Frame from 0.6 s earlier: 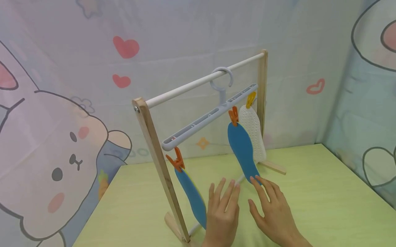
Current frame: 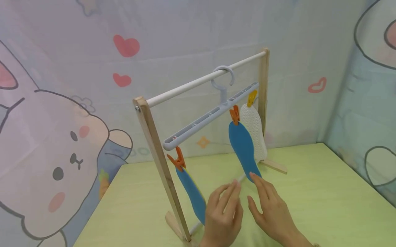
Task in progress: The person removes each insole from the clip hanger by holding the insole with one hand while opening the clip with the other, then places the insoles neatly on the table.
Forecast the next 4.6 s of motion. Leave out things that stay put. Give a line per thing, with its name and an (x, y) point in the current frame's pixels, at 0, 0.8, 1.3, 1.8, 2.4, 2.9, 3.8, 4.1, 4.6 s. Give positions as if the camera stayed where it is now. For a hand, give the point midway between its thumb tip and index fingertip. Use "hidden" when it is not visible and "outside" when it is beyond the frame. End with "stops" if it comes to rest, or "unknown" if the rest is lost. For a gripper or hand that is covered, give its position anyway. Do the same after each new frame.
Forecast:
left hand: (234, 187) (223, 187) (208, 181) (198, 175) (194, 174) (175, 180) (146, 168) (142, 164) (143, 157)
right hand: (246, 181) (244, 179) (241, 179) (235, 183) (229, 188) (227, 190) (223, 191) (220, 192) (215, 188)

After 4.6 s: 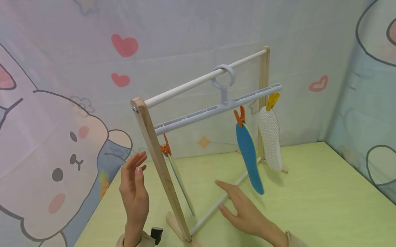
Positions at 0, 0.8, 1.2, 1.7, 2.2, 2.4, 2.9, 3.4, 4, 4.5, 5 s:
orange clip: (166, 148) (166, 148) (166, 148) (166, 148) (164, 139) (166, 139) (166, 142) (165, 146) (166, 148) (166, 148) (163, 150)
left hand: (141, 158) (151, 142) (151, 138) (154, 136) (162, 136) (163, 135) (165, 135) stops
right hand: (215, 190) (209, 182) (206, 181) (201, 179) (196, 178) (194, 178) (190, 179) (189, 184) (188, 191) (189, 192) (194, 190)

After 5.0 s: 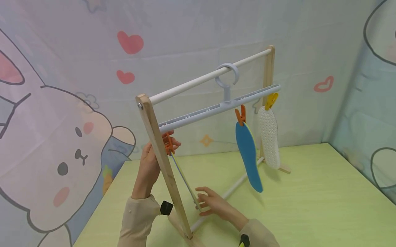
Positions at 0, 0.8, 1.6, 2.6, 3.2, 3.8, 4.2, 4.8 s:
blue insole with beige underside: (185, 181) (189, 180) (192, 181) (192, 185) (195, 187) (202, 184) (201, 188) (214, 192)
right hand: (196, 187) (199, 187) (205, 186) (207, 186) (211, 187) (220, 183) (223, 181) (228, 181)

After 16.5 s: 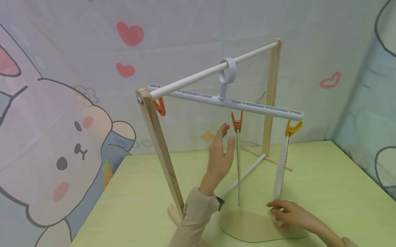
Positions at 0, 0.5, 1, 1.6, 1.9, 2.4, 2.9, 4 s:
left hand: (227, 130) (225, 126) (226, 122) (230, 119) (231, 118) (233, 117) (235, 115) (238, 112)
right hand: (264, 204) (256, 199) (252, 194) (248, 189) (243, 188) (239, 188) stops

